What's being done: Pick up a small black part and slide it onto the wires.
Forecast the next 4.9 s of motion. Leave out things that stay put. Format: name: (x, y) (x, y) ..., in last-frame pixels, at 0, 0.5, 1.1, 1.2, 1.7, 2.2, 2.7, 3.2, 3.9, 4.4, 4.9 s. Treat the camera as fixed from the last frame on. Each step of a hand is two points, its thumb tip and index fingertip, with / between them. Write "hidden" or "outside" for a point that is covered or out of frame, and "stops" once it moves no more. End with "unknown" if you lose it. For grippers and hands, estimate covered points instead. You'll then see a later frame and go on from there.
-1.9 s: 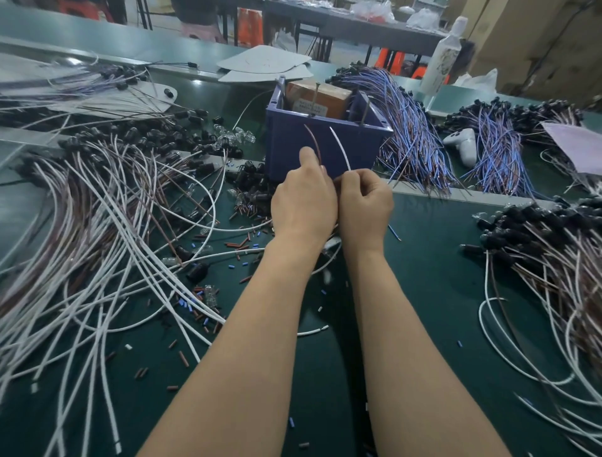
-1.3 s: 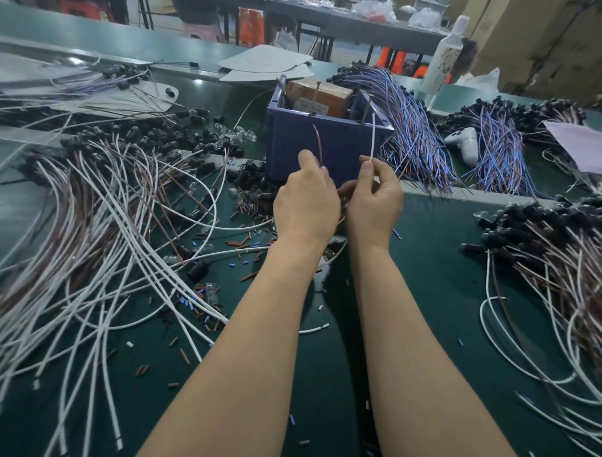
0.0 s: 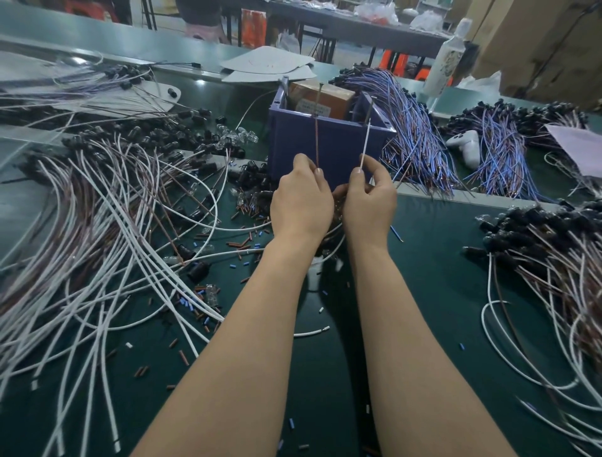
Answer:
black socket with white and brown wires: (334, 237) (334, 237) (336, 238) (338, 238) (342, 236) (342, 238) (336, 236) (337, 238) (326, 252) (293, 233) (288, 240)
left hand: (320, 165)/(316, 171) (320, 161)/(318, 168) (311, 160)/(310, 166) (313, 161)/(312, 165) (316, 163)/(314, 169) (313, 162)/(312, 168) (315, 162)/(315, 168) (322, 165)/(323, 171) (346, 213)/(350, 218) (276, 178)/(267, 189) (265, 178)/(265, 184)
right hand: (358, 170)/(355, 157) (357, 169)/(355, 156) (360, 168)/(357, 154) (359, 167)/(356, 154) (358, 167)/(355, 152) (355, 168)/(352, 154) (356, 169)/(352, 154) (358, 170)/(353, 155) (415, 154)/(426, 139) (309, 202)/(315, 204) (293, 205)/(303, 201)

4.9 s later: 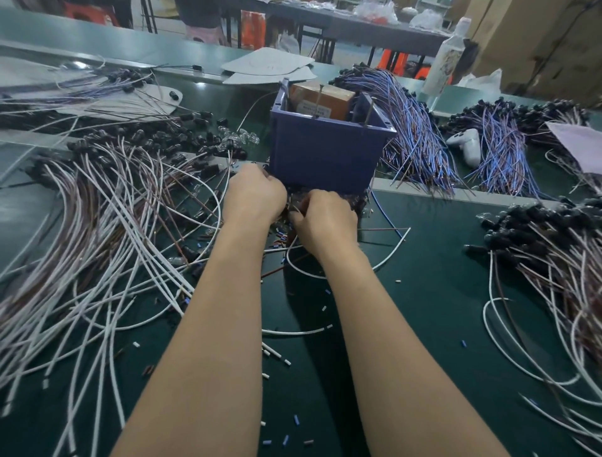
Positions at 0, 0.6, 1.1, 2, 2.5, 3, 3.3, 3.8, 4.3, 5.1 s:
black socket with white and brown wires: (290, 240) (314, 200) (329, 202) (313, 223) (316, 206) (317, 201) (315, 197) (317, 197) (325, 195) (335, 193)
small clear bulb: hidden hidden hidden hidden hidden hidden hidden (323, 238) (360, 156) (372, 147)
left hand: (266, 179)/(267, 184) (301, 138)/(299, 140) (332, 174)/(336, 161) (345, 190)/(339, 186) (334, 182)/(340, 172) (329, 180)/(334, 169) (324, 172)/(328, 160) (323, 174)/(326, 161) (327, 170)/(332, 148) (341, 163)/(342, 166)
right hand: (294, 205)/(305, 201) (317, 173)/(315, 179) (331, 159)/(330, 157) (399, 140)/(390, 146) (346, 218)/(359, 221) (344, 198)/(344, 199) (318, 226)/(319, 220) (320, 235)/(327, 238) (329, 150)/(335, 147) (342, 136)/(353, 137)

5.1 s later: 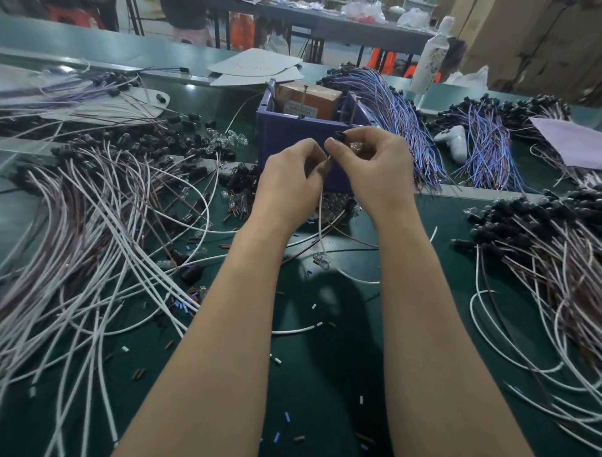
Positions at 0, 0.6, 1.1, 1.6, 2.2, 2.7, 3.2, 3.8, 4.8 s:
black socket with white and brown wires: (321, 193) (316, 179) (317, 178) (331, 179) (324, 185) (319, 185) (316, 184) (325, 184) (327, 190)
small clear bulb: (356, 147) (346, 137) (340, 158) hidden hidden (346, 149) (334, 142) (341, 136) (345, 156)
left hand: (326, 163)/(327, 166) (321, 162)/(322, 150) (319, 159)/(322, 147) (336, 164)/(338, 150) (328, 162)/(331, 147) (326, 161)/(328, 149) (326, 159)/(328, 148) (337, 151)/(342, 139) (336, 165)/(339, 157)
right hand: (325, 136)/(336, 137) (345, 146)/(349, 135) (342, 157)/(331, 151) (340, 170)/(333, 170) (337, 160)/(333, 160) (348, 147)/(344, 140) (339, 138)/(335, 129) (347, 133)/(339, 125) (346, 148)/(340, 149)

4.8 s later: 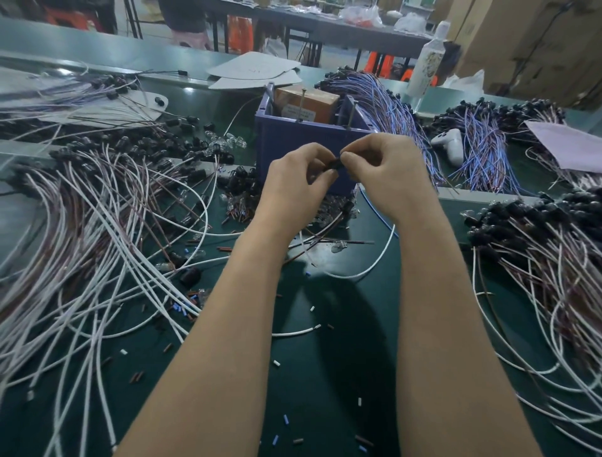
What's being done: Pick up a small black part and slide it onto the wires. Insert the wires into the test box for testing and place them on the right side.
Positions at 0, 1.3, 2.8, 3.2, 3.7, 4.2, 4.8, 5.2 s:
black socket with white and brown wires: (325, 193) (310, 184) (320, 189) (320, 191) (302, 213) (341, 244) (370, 273) (345, 268)
small clear bulb: (342, 160) (334, 143) (344, 153) (342, 156) hidden hidden hidden hidden
left hand: (334, 169)/(336, 161) (316, 154)/(315, 153) (332, 165)/(338, 159) (331, 163)/(337, 158) (316, 180)/(313, 174) (347, 214)/(334, 209) (362, 269)/(358, 264) (336, 206)/(334, 211)
right hand: (344, 152)/(338, 153) (333, 142)/(335, 135) (343, 152)/(344, 148) (341, 157)/(341, 154) (371, 182)/(375, 189) (379, 230)/(379, 232) (379, 223)/(378, 223) (361, 195)/(361, 199)

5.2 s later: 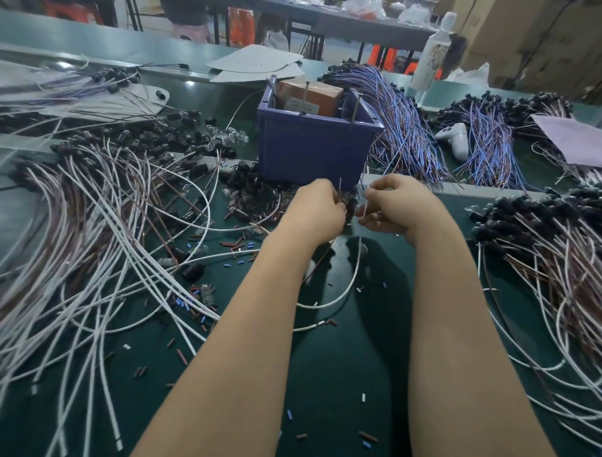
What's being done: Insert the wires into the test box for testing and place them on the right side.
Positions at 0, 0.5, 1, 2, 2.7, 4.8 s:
black socket with white and brown wires: (348, 264) (333, 262) (329, 257) (334, 254) (334, 254) (315, 206)
left hand: (340, 201)/(337, 206) (317, 173)/(324, 179) (300, 134)/(306, 143) (308, 128)/(318, 137) (298, 127)/(305, 133) (347, 145)/(332, 145)
right hand: (365, 190)/(365, 194) (353, 179)/(346, 176) (356, 143)/(354, 144) (353, 151)/(348, 144) (371, 154)/(366, 140) (357, 148)/(349, 153)

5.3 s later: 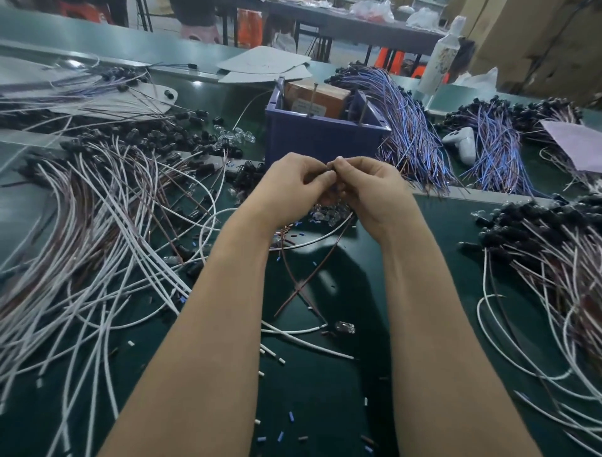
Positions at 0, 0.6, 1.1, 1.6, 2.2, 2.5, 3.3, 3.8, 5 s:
black socket with white and brown wires: (315, 203) (310, 199) (310, 202) (310, 207) (280, 202) (279, 196) (288, 191) (295, 189) (307, 187)
small clear bulb: hidden hidden hidden hidden hidden (286, 214) (326, 148) (318, 155) (330, 157)
left hand: (331, 175)/(336, 188) (326, 166)/(330, 181) (323, 172)/(327, 195) (320, 180)/(311, 212) (298, 159)/(297, 177) (285, 159)/(290, 171) (304, 172)/(305, 157) (308, 167)/(314, 157) (324, 165)/(325, 162)
right hand: (332, 163)/(326, 172) (324, 149)/(325, 161) (326, 159)/(318, 176) (320, 169)/(311, 188) (339, 178)/(336, 191) (279, 220)/(285, 214) (332, 147)/(332, 144) (322, 143)/(323, 145) (329, 153)/(330, 154)

